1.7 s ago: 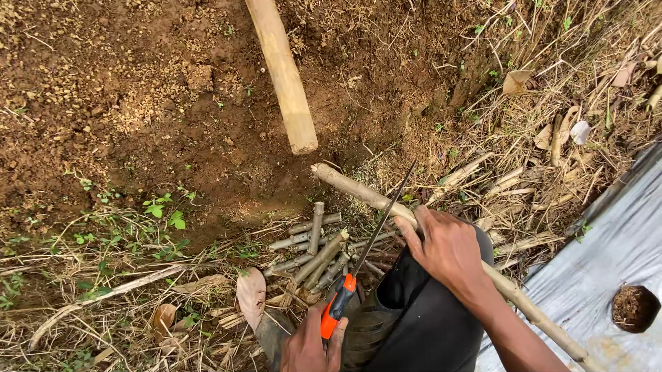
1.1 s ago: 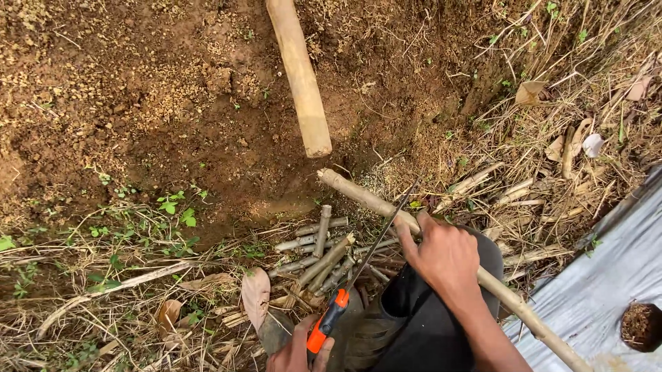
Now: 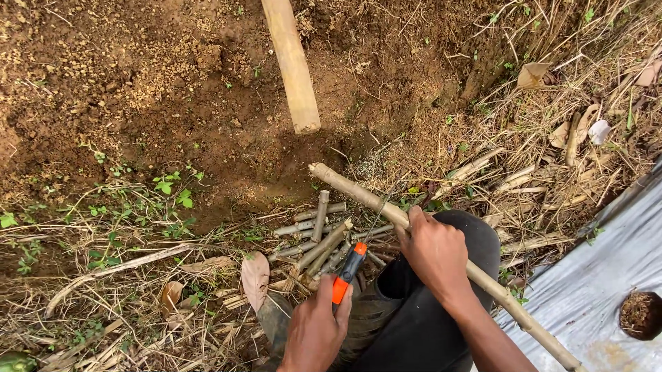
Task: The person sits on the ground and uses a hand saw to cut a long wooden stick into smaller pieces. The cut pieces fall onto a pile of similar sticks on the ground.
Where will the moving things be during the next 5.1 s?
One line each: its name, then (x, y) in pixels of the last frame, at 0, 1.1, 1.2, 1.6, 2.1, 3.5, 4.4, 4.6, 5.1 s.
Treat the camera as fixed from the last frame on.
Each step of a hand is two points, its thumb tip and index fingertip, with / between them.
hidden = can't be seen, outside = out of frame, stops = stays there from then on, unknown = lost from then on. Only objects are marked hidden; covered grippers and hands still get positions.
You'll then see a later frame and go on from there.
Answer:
hand saw with orange and black handle: (360, 249) (339, 282) (360, 242) (326, 306) (342, 274) (341, 274) (339, 281) (366, 237) (344, 279)
long wooden stick: (452, 254) (469, 268) (472, 270) (467, 268) (450, 252) (451, 256) (472, 277) (473, 278) (479, 280)
left hand: (351, 295)/(334, 284) (336, 314)/(321, 318) (356, 280)/(343, 276) (325, 333)/(317, 340) (335, 306)/(320, 299) (340, 302)/(318, 313) (333, 322)/(321, 308) (355, 286)/(342, 271) (338, 329)/(320, 309)

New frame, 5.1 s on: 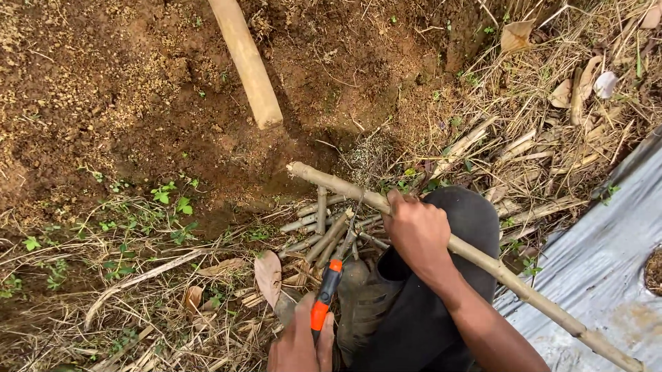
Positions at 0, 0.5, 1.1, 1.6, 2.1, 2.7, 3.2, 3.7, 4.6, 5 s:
hand saw with orange and black handle: (335, 267) (334, 261) (337, 258) (362, 204) (337, 248) (332, 257) (333, 264) (352, 224) (324, 270) (352, 231)
long wooden stick: (470, 253) (478, 253) (480, 260) (484, 259) (478, 258) (477, 256) (480, 261) (469, 266) (472, 268) (477, 276)
left hand: (333, 314)/(315, 297) (329, 313)/(311, 302) (327, 309)/(310, 289) (351, 256)/(346, 254) (332, 300)/(315, 285) (326, 305)/(311, 298) (325, 313)/(309, 300) (344, 276)/(335, 267) (316, 318)/(303, 314) (342, 276)/(331, 272)
right hand: (393, 207)/(397, 205) (391, 205)/(399, 204) (389, 208)/(397, 205) (400, 207)/(400, 203) (392, 205)/(395, 208) (391, 204)/(399, 202) (393, 211)/(404, 204) (395, 222)/(396, 216) (386, 215)/(394, 207) (386, 222)/(398, 214)

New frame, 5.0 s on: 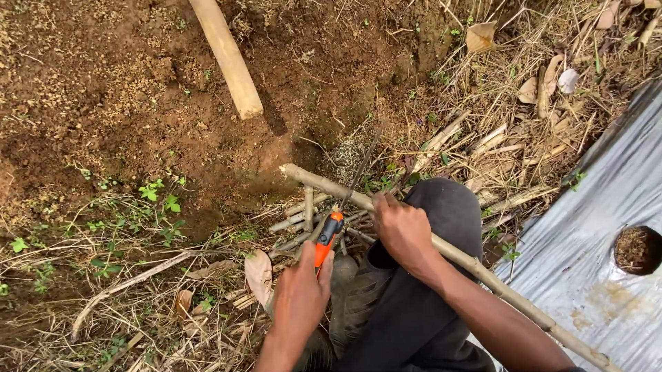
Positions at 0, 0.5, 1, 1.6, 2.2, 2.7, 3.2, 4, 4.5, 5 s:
hand saw with orange and black handle: (336, 216) (335, 214) (317, 248) (327, 228) (328, 221) (313, 256) (319, 257) (329, 241) (334, 227) (318, 300)
long wooden stick: (455, 254) (444, 254) (445, 254) (444, 252) (442, 250) (442, 250) (348, 203) stops
left hand: (328, 259)/(317, 256) (327, 260)/(319, 254) (313, 287)/(300, 287) (322, 270)/(309, 271) (320, 267)/(306, 264) (309, 303)/(292, 300) (318, 302)/(301, 298) (329, 287)/(315, 283) (333, 271)/(321, 266) (320, 334)/(305, 335)
right hand: (369, 209)/(380, 201) (372, 210)/(374, 198) (369, 210)/(372, 196) (370, 205)/(374, 198) (370, 206)/(375, 203) (354, 207)/(370, 200) (361, 217)/(370, 217) (361, 221)/(371, 220) (360, 221)/(368, 216) (358, 222)/(369, 222)

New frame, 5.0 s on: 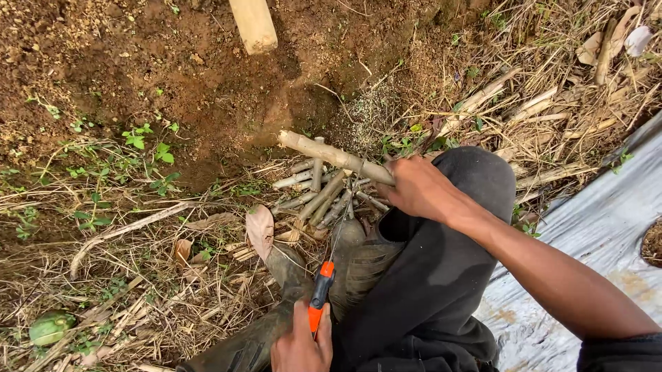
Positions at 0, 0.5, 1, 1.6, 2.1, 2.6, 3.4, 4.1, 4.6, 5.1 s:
hand saw with orange and black handle: (328, 269) (344, 215) (353, 195) (329, 246) (353, 199) (351, 198) (355, 207) (338, 262) (348, 205) (338, 238)
long wooden stick: (370, 169) (370, 170) (374, 170) (370, 169) (373, 179) (373, 175) (472, 212) (465, 209) (470, 199) (471, 203)
left hand: (329, 304)/(313, 303) (341, 266)/(325, 254) (351, 236)/(336, 232) (332, 288)/(314, 281) (351, 250)/(335, 248) (352, 244)/(346, 242) (356, 265)/(336, 256) (344, 315)/(320, 294) (349, 263)/(333, 248) (338, 290)/(321, 275)
right hand: (379, 189)/(392, 189) (380, 187)/(390, 185) (382, 187)/(394, 185) (381, 189)/(392, 189) (379, 193)/(397, 195) (377, 192)/(402, 196) (394, 195)/(403, 196) (388, 192)/(397, 191) (387, 178)/(396, 181) (389, 178)/(399, 179)

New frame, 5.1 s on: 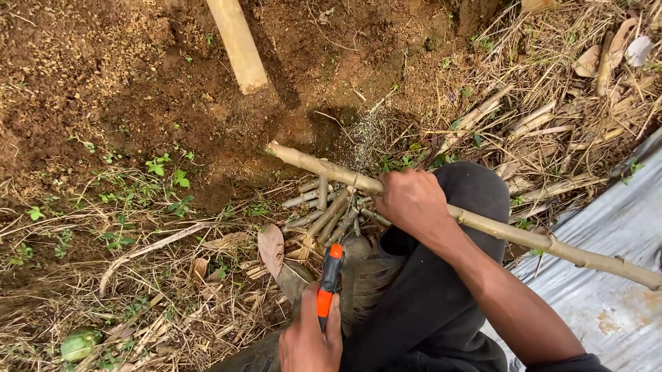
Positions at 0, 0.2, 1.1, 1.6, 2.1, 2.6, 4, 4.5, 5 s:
hand saw with orange and black handle: (336, 251) (335, 275) (333, 268) (351, 228) (350, 206) (333, 279) (353, 198) (339, 253) (350, 218)
left hand: (336, 300)/(320, 286) (335, 315)/(317, 298) (332, 308)/(317, 296) (346, 284)/(327, 262) (344, 249)/(331, 248) (329, 317)/(316, 318) (357, 246)/(341, 250) (339, 304)/(323, 287) (347, 275)/(334, 271)

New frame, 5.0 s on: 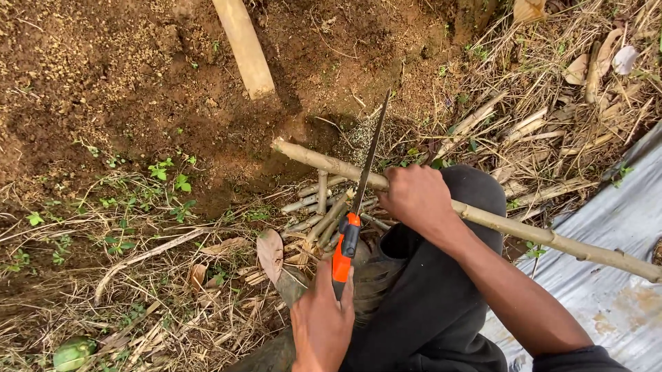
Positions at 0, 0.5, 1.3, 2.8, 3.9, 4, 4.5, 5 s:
hand saw with orange and black handle: (353, 220) (354, 201) (351, 210) (347, 221) (341, 238) (349, 208) (340, 229) (336, 240)
left hand: (350, 276)/(337, 273) (352, 246)/(341, 257) (345, 258)/(338, 258) (345, 288)/(330, 274) (343, 305)/(322, 280) (349, 279)/(332, 262) (337, 293)/(320, 270) (335, 302)/(317, 284)

